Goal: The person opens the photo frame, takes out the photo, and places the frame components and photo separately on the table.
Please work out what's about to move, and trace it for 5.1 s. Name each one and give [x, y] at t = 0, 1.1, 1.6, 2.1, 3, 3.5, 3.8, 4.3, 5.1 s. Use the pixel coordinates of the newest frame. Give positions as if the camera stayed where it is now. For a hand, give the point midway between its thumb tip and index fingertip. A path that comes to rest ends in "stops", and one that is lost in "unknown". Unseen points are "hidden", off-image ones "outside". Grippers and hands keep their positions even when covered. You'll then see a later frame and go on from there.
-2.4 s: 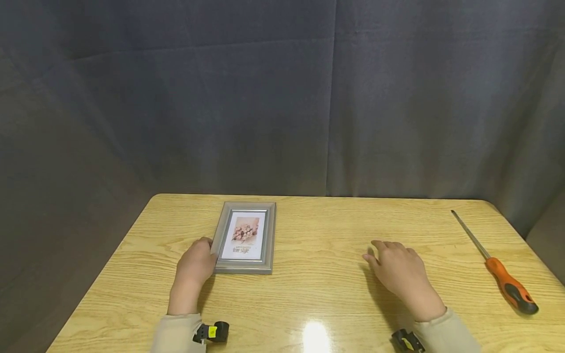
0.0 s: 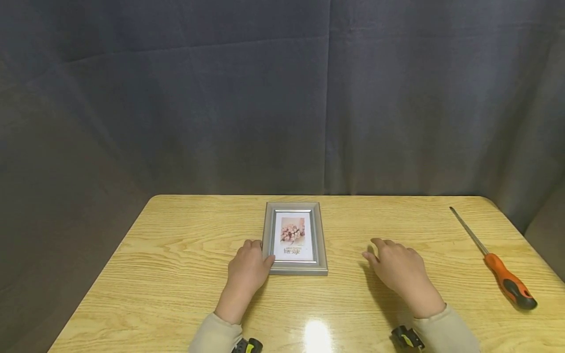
gray photo frame: [293, 236] [295, 234] [295, 231] [296, 226] [301, 218] [308, 214] [308, 214] [311, 214] [323, 224]
left hand: [268, 247] [269, 245] [269, 231] [272, 222] [284, 207] [293, 204] [296, 205] [304, 207] [318, 227]
right hand: [364, 244] [365, 244] [367, 242] [367, 241] [369, 241] [370, 240] [370, 240] [370, 240] [375, 237]

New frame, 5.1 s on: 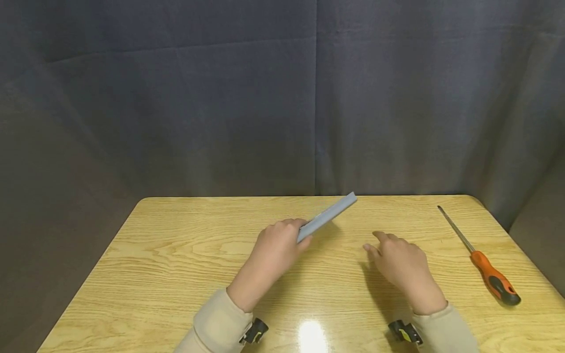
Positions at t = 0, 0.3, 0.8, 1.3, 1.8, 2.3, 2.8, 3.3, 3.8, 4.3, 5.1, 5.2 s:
gray photo frame: [314, 225] [314, 229] [310, 236] stops
left hand: [309, 228] [308, 248] [301, 253] [291, 251] [290, 251] [292, 252] [278, 250] stops
right hand: [366, 237] [367, 236] [369, 236] [369, 237] [369, 237] [366, 236] [376, 239] [422, 243] [462, 257] [468, 262] [472, 260] [473, 260]

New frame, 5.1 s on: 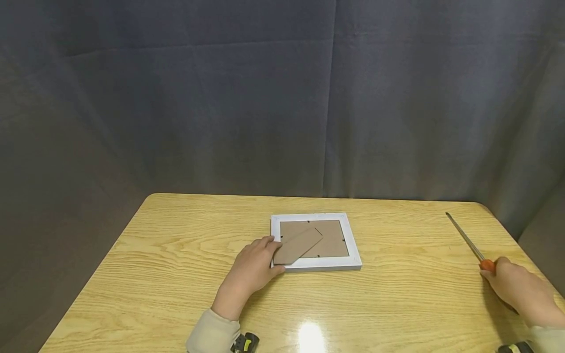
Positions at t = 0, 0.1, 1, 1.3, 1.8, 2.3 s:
orange-handled screwdriver: [484, 263] [484, 263] [483, 257] [467, 254] [439, 250] [412, 250]
right hand: [480, 267] [481, 267] [481, 259] [464, 252] [434, 249] [409, 250]

